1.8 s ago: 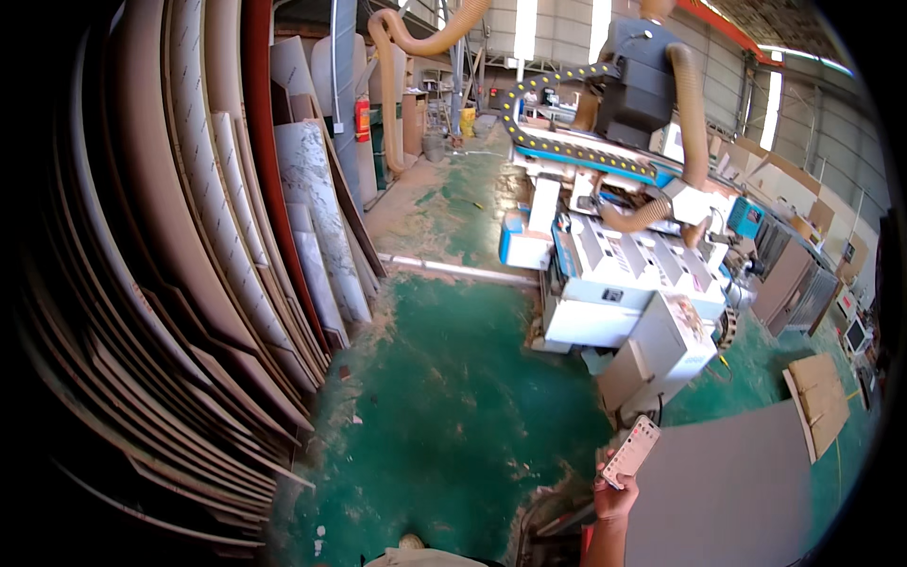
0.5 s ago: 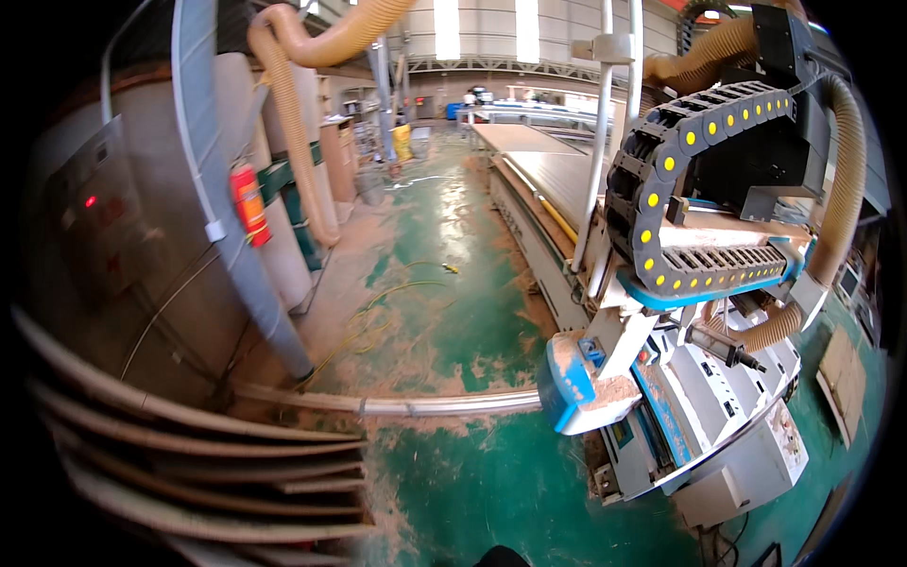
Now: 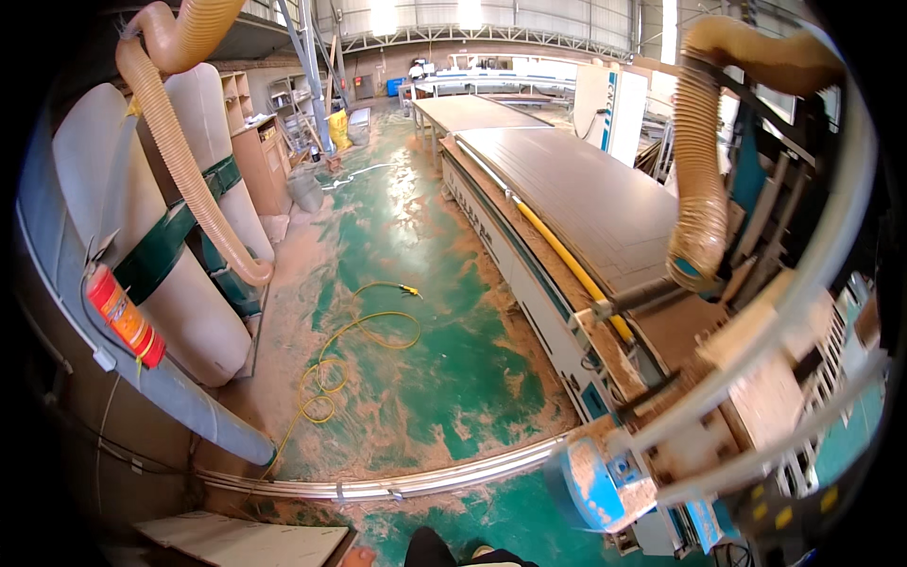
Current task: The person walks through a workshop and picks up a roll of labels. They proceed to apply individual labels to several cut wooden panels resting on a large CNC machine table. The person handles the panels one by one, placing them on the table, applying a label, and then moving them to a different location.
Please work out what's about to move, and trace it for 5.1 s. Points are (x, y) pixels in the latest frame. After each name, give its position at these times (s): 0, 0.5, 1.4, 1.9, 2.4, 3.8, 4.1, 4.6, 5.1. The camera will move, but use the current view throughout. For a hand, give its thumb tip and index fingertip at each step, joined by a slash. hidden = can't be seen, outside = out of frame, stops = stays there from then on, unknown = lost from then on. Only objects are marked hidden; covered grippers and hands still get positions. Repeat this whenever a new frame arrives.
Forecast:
left hand: (372, 553)/(369, 553) (359, 435)/(353, 441) (390, 278)/(384, 285) (407, 158)/(405, 159) (393, 188)/(391, 191) (430, 135)/(431, 137) (397, 148)/(396, 151) (379, 153)/(378, 157) (367, 161)/(365, 165)
right hand: (535, 511)/(534, 490) (493, 408)/(496, 400) (473, 254)/(474, 263) (469, 157)/(473, 153) (467, 146)/(477, 143) (458, 136)/(466, 133) (456, 131)/(463, 130) (429, 151)/(430, 153) (416, 140)/(418, 141)

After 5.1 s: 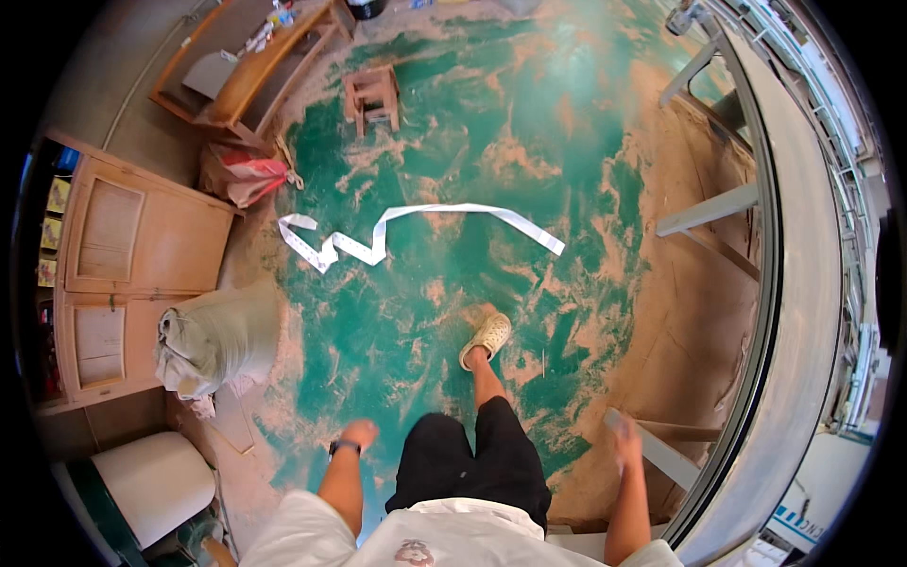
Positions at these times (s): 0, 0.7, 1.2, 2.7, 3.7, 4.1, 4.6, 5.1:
long white strip of labels: (383, 234) (383, 234) (386, 244) outside outside outside outside outside
left hand: (379, 433)/(374, 431) (356, 314)/(352, 318) (342, 260)/(329, 256) outside outside outside outside outside
right hand: (616, 430)/(620, 424) (515, 480)/(513, 477) (452, 473)/(457, 473) outside outside outside outside outside

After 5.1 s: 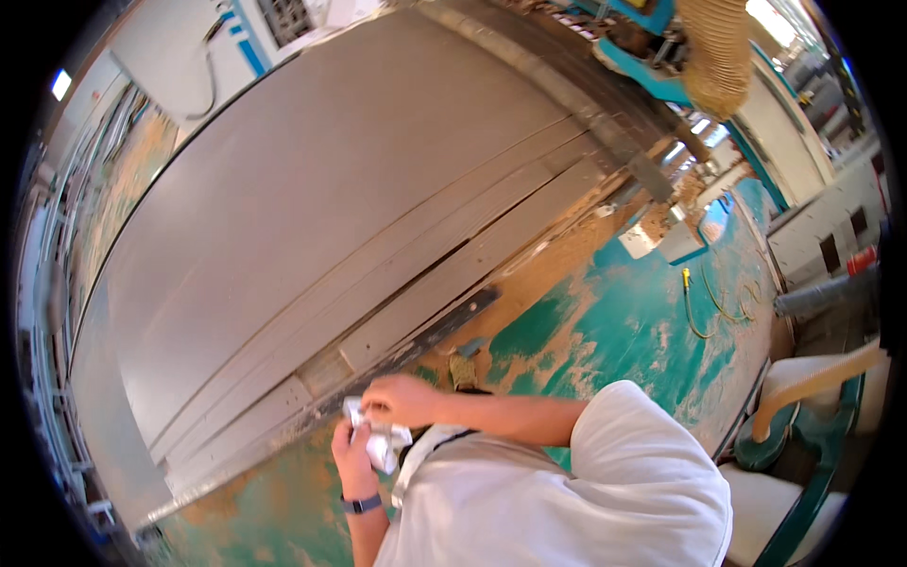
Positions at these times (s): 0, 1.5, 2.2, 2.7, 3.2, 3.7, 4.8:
long white strip of labels: (376, 437) (370, 376) (435, 372) (436, 386) (410, 484) (306, 470) (257, 435)
left hand: (366, 425)/(365, 419) (384, 414)/(383, 405) (423, 360)/(419, 349) (423, 388)/(420, 376) (395, 486)/(390, 476) (301, 478)/(279, 448) (233, 405)/(240, 403)
right hand: (371, 412)/(370, 405) (376, 286)/(347, 293) (481, 248)/(454, 223) unknown

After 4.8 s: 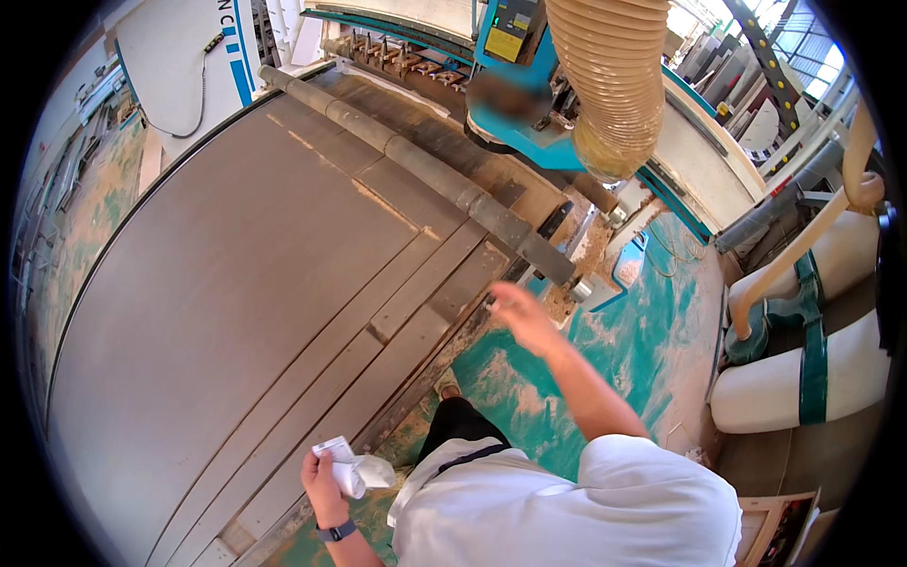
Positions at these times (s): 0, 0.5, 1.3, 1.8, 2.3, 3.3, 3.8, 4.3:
long white strip of labels: (351, 468) (378, 436) (434, 369) (456, 326) (474, 298) (492, 282) (494, 295) (486, 264)
short narrow brown wooden panel: hidden hidden (489, 137) (483, 145) (469, 188) (459, 177) stops
left hand: (325, 453)/(329, 449) (369, 433)/(367, 429) (430, 368)/(430, 368) (444, 324)/(445, 325) (462, 296)/(461, 295) (489, 283)/(480, 278) (489, 297)/(479, 293) (479, 263)/(461, 263)
right hand: (492, 308)/(490, 290) (533, 203)/(550, 191) (511, 156)/(522, 153) (508, 169)/(514, 153) (503, 176)/(499, 167) (462, 185)/(454, 189) (467, 198)/(459, 187) (482, 234)/(464, 229)

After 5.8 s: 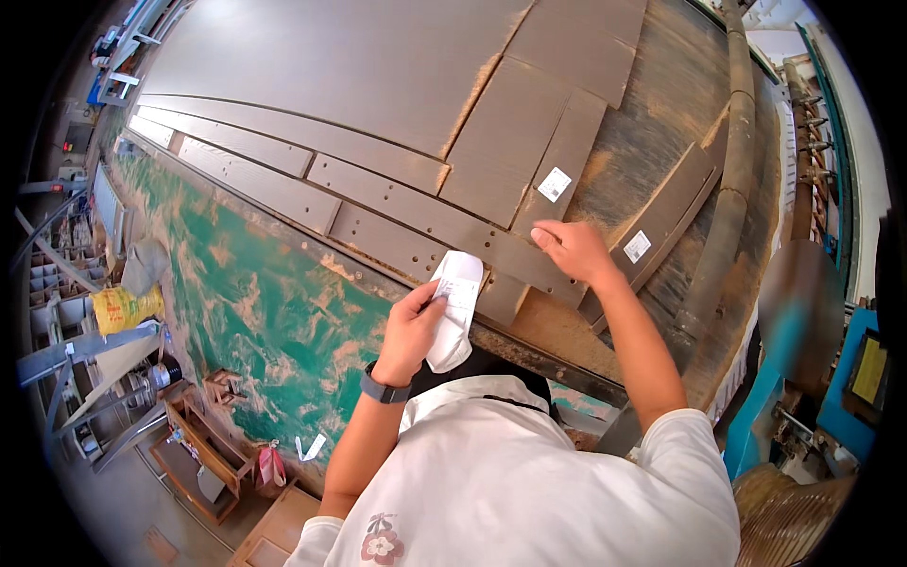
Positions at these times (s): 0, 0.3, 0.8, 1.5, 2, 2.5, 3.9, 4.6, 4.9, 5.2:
long white strip of labels: (453, 308) (431, 315) (313, 348) (254, 299) (225, 278) (193, 251) (185, 230) (163, 219) (163, 228) (169, 225)
small white label: hidden hidden (368, 225) (388, 241) stops
small white label: hidden hidden hidden hidden hidden hidden (286, 164) (255, 180) stops
left hand: (445, 300)/(449, 284) (428, 327)/(433, 318) (299, 349)/(309, 340) (247, 295)/(255, 274) (223, 275)/(229, 265) (201, 232)/(201, 223) (180, 227)/(181, 231) (163, 219)/(166, 222) (159, 229)/(164, 221) (175, 215)/(181, 208)
right hand: (534, 235)/(539, 218) (454, 295)/(458, 271) (388, 225)/(380, 224) (347, 275)/(361, 261) (226, 266)/(230, 259) (189, 226)/(190, 223) (295, 170)/(299, 165) (158, 222)/(160, 214) (165, 192)/(169, 192) (171, 212)/(176, 207)

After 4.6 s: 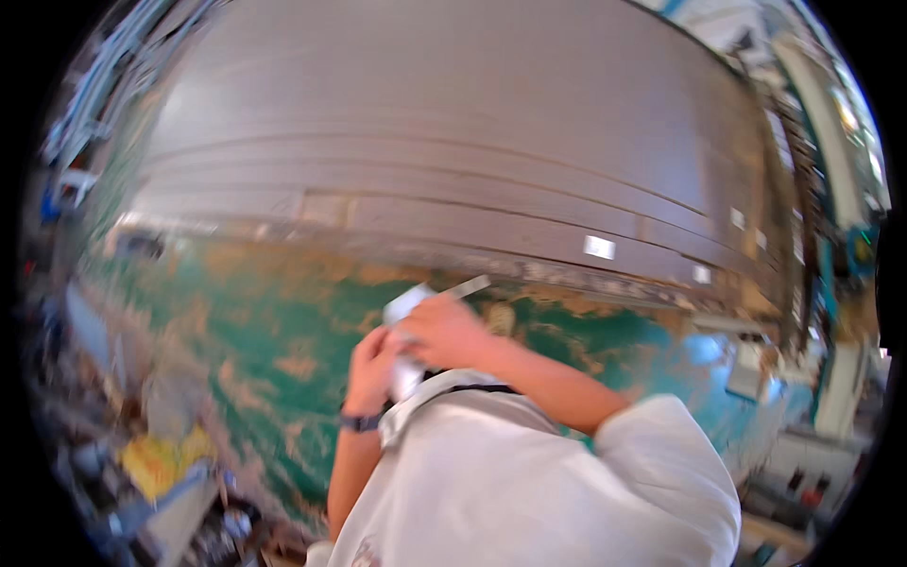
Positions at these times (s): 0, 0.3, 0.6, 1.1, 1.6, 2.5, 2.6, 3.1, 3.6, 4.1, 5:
long white strip of labels: (405, 337) (364, 356) (410, 345) (464, 329) (498, 306) (442, 355) (423, 367) (305, 389) (257, 398) (203, 284) (214, 282)
small white label: hidden hidden hidden hidden hidden hidden hidden (274, 243) (259, 225) (245, 209) (245, 209)
left hand: (398, 340)/(402, 341) (354, 361)/(360, 345) (407, 327)/(413, 313) (456, 328)/(459, 325) (494, 294)/(495, 289) (441, 363)/(439, 342) (417, 366)/(416, 348) (298, 396)/(302, 389) (252, 405)/(256, 402) (196, 279)/(202, 279) (211, 275)/(212, 279)
right hand: (409, 345)/(407, 330) (390, 291)/(390, 291) (434, 320)/(433, 310) (709, 239)/(703, 233) (688, 248)/(692, 248) (456, 279)/(450, 276) (420, 329)/(412, 320) (276, 238)/(279, 242) (249, 204)/(258, 195) (251, 240)/(267, 223) (382, 166)/(386, 163)

